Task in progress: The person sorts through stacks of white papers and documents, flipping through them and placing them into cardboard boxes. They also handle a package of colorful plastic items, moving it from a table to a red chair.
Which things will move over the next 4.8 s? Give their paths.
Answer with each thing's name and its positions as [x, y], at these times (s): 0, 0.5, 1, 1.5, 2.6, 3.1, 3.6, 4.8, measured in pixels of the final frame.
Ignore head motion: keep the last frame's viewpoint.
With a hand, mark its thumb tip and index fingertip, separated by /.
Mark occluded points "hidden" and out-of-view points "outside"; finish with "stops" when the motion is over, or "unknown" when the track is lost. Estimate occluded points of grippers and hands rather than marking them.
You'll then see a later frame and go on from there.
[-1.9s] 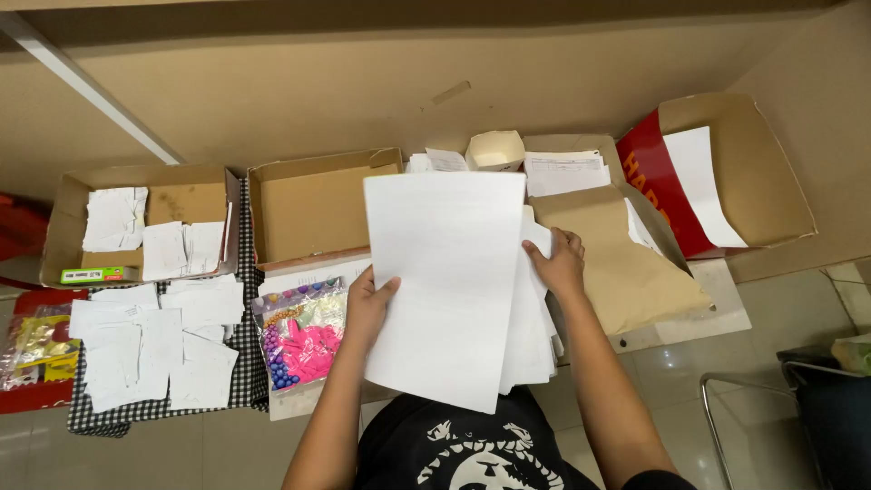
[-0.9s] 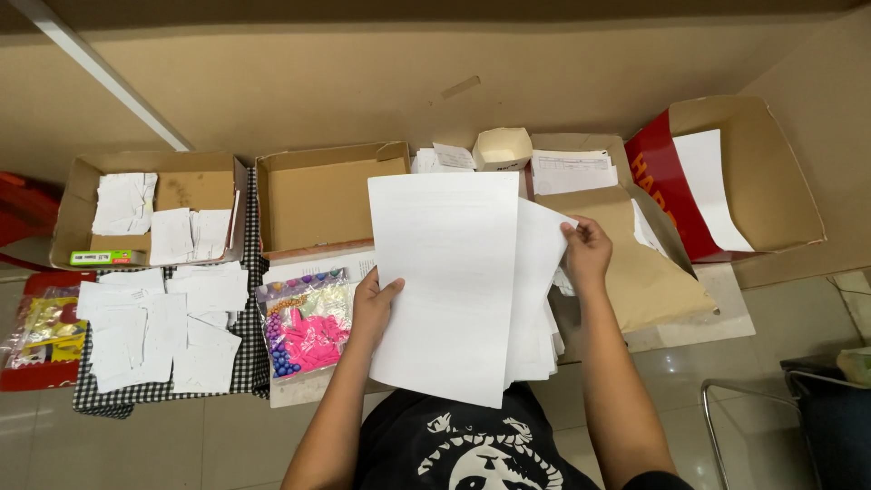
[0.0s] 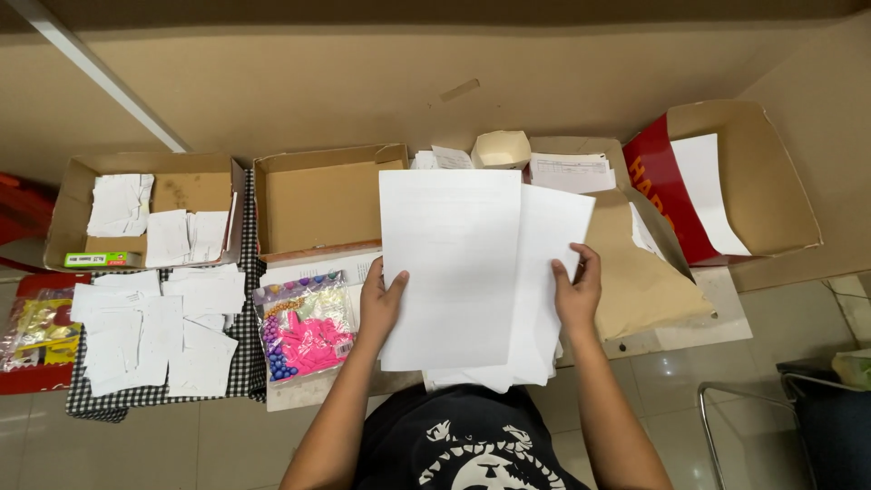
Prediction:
stack of clean white paper: [449, 269] [457, 281] [468, 291] [464, 294] [467, 296] [464, 295] [464, 297] [457, 294]
left hand: [405, 272]/[399, 258] [414, 284]/[391, 239] [423, 283]/[417, 260] [416, 283]/[414, 256] [414, 286]/[407, 260] [414, 287]/[405, 260] [416, 290]/[404, 262] [417, 280]/[412, 267]
right hand: [549, 265]/[559, 248] [660, 236]/[672, 230] [535, 251]/[538, 233] [521, 265]/[519, 254] [559, 241]/[572, 228] [554, 248]/[571, 224] [543, 252]/[553, 237] [575, 230]/[583, 213]

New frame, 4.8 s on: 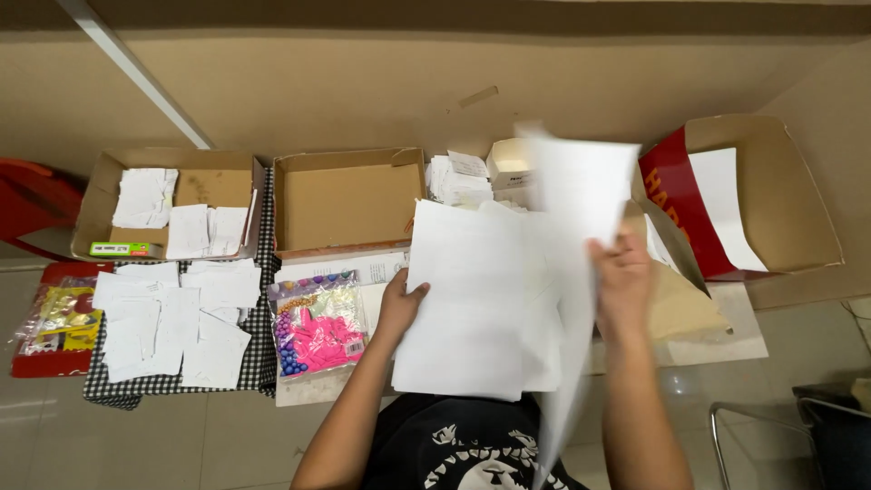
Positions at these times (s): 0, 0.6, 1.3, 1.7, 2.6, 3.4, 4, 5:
stack of clean white paper: [467, 299] [464, 292] [511, 224] [510, 231] [515, 223] [659, 285] [765, 342] [770, 238]
left hand: [428, 283]/[423, 270] [440, 283]/[430, 247] [453, 229]/[449, 204] [458, 246]/[453, 230] [464, 263]/[458, 258] [602, 336]/[584, 316] [712, 397]/[689, 370] [745, 267]/[724, 245]
right hand: [590, 241]/[599, 225] [508, 279]/[527, 257] [574, 240]/[590, 222] [534, 241]/[538, 239] [517, 261]/[527, 255] [691, 353]/[702, 334] [785, 421]/[802, 389] [806, 281]/[809, 255]

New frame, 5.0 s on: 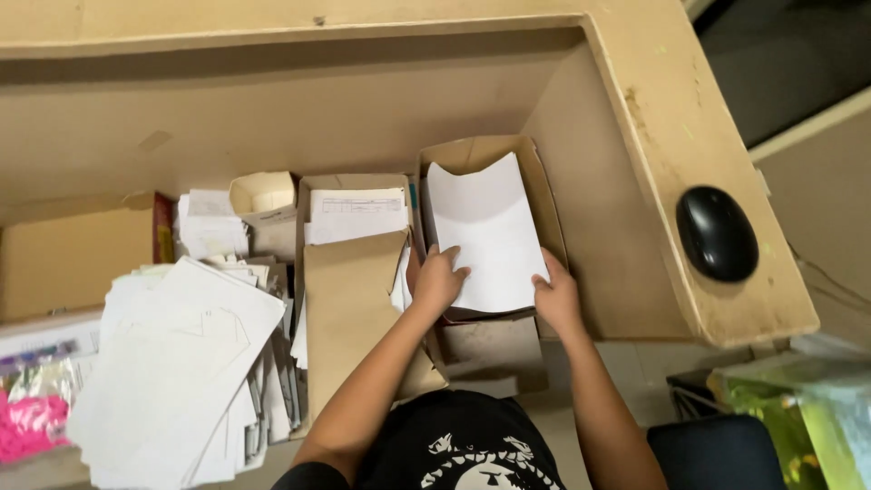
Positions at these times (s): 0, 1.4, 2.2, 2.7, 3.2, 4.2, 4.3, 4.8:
stack of clean white paper: [485, 237] [473, 226] [457, 215] stops
bundle of stained and printed papers: [177, 365] [177, 365] [177, 365] [177, 365] [177, 365] [191, 332] [202, 335] [201, 336]
left hand: [466, 269]/[454, 248] [482, 286]/[481, 275] [399, 363]/[400, 345] [279, 449]/[274, 429] [167, 396]/[156, 371] [159, 343]/[139, 322] [165, 345]/[144, 321] [174, 345]/[155, 330]
right hand: [535, 276]/[540, 247] [496, 272]/[500, 255] [430, 346]/[430, 335] [366, 393]/[365, 379] [267, 369]/[291, 336] [262, 325]/[294, 291] [283, 318]/[306, 293] [291, 323]/[305, 307]

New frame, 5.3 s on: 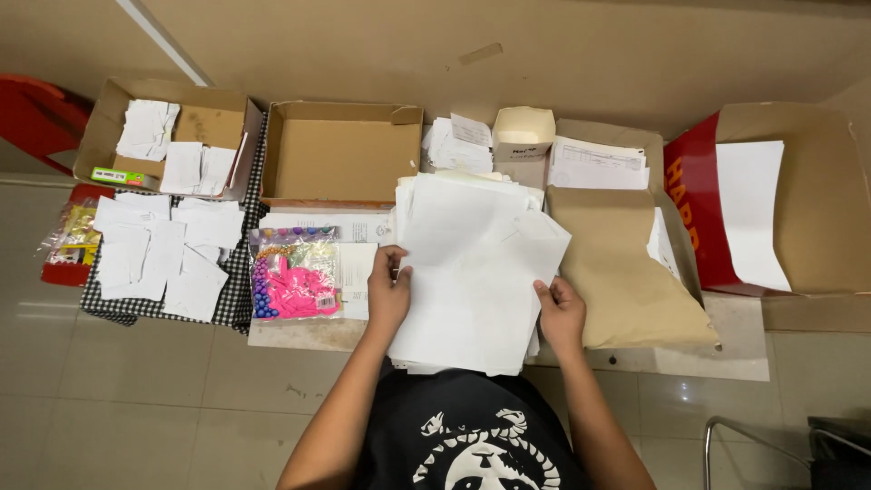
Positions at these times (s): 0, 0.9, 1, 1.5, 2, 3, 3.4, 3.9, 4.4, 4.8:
bundle of stained and printed papers: [474, 275] [353, 229] [376, 232] [473, 281] [481, 270] [477, 283] [470, 279] [477, 286] [473, 278] [461, 282]
left hand: [409, 269]/[404, 255] [358, 263]/[355, 234] [371, 264]/[366, 231] [428, 276]/[419, 249] [437, 270]/[436, 254] [442, 270]/[440, 257] [430, 263]/[430, 250] [409, 245]/[424, 248] [428, 270]/[425, 249] [439, 267]/[427, 243]
right hand: [538, 283]/[536, 283] [571, 275]/[573, 259] [558, 270]/[563, 253] [543, 266]/[529, 258] [528, 273]/[531, 263] [564, 268]/[565, 260] [657, 279]/[654, 271] [521, 280]/[530, 281] [564, 271]/[566, 265] [506, 275]/[516, 261]

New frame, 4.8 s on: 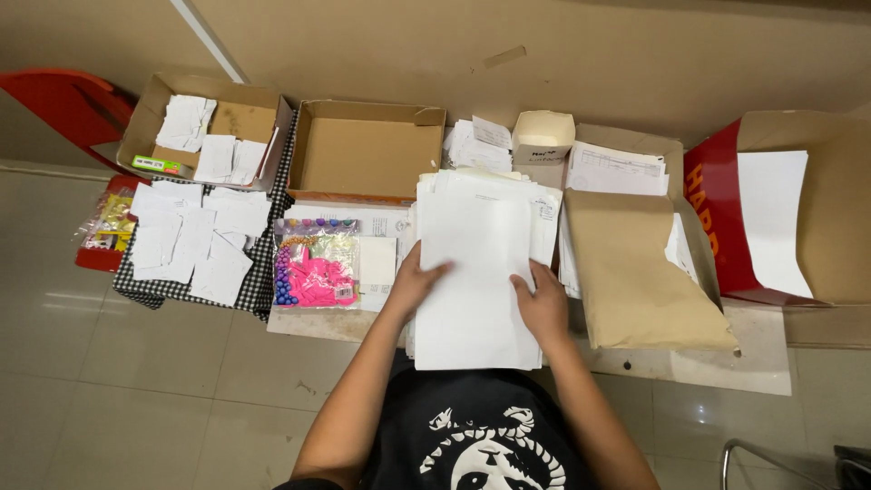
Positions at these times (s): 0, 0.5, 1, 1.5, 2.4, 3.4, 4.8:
bundle of stained and printed papers: [474, 279] [442, 287] [457, 276] [461, 276] [437, 276] [466, 264] [474, 272]
left hand: [452, 265]/[440, 241] [406, 274]/[405, 243] [416, 267]/[405, 239] [408, 239]/[425, 238] [396, 268]/[384, 234] [425, 259]/[427, 250] [439, 269]/[438, 249]
right hand: [518, 275]/[528, 262] [519, 268]/[549, 244] [620, 249]/[641, 230] [482, 271]/[499, 244] [585, 260]/[597, 246] [505, 311]/[494, 311] [513, 266]/[527, 245]

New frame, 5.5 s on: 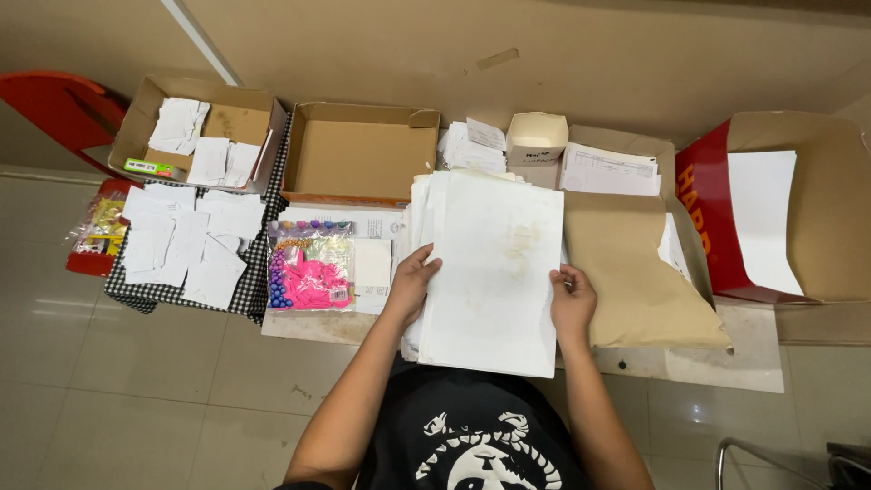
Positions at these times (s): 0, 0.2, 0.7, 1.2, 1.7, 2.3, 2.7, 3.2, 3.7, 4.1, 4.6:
bundle of stained and printed papers: [490, 275] [497, 274] [498, 277] [486, 284] [525, 202] [518, 228] [515, 223] [509, 207] [487, 240] [478, 262] [506, 257]
left hand: [440, 260]/[446, 245] [437, 263]/[437, 243] [443, 259]/[437, 240] [454, 265]/[444, 233] [452, 221]/[442, 199] [439, 224]/[436, 198] [450, 234]/[435, 201] [441, 232]/[438, 210] [436, 260]/[424, 228] [441, 262]/[431, 252] [471, 257]/[466, 225]
right hand: [554, 271]/[558, 267] [574, 276]/[576, 274] [559, 280]/[565, 265] [529, 282]/[550, 254] [576, 224]/[584, 210] [562, 235]/[566, 215] [550, 238]/[575, 211] [545, 240]/[554, 224] [527, 269]/[537, 243] [519, 275]/[529, 256] [545, 283]/[558, 263]

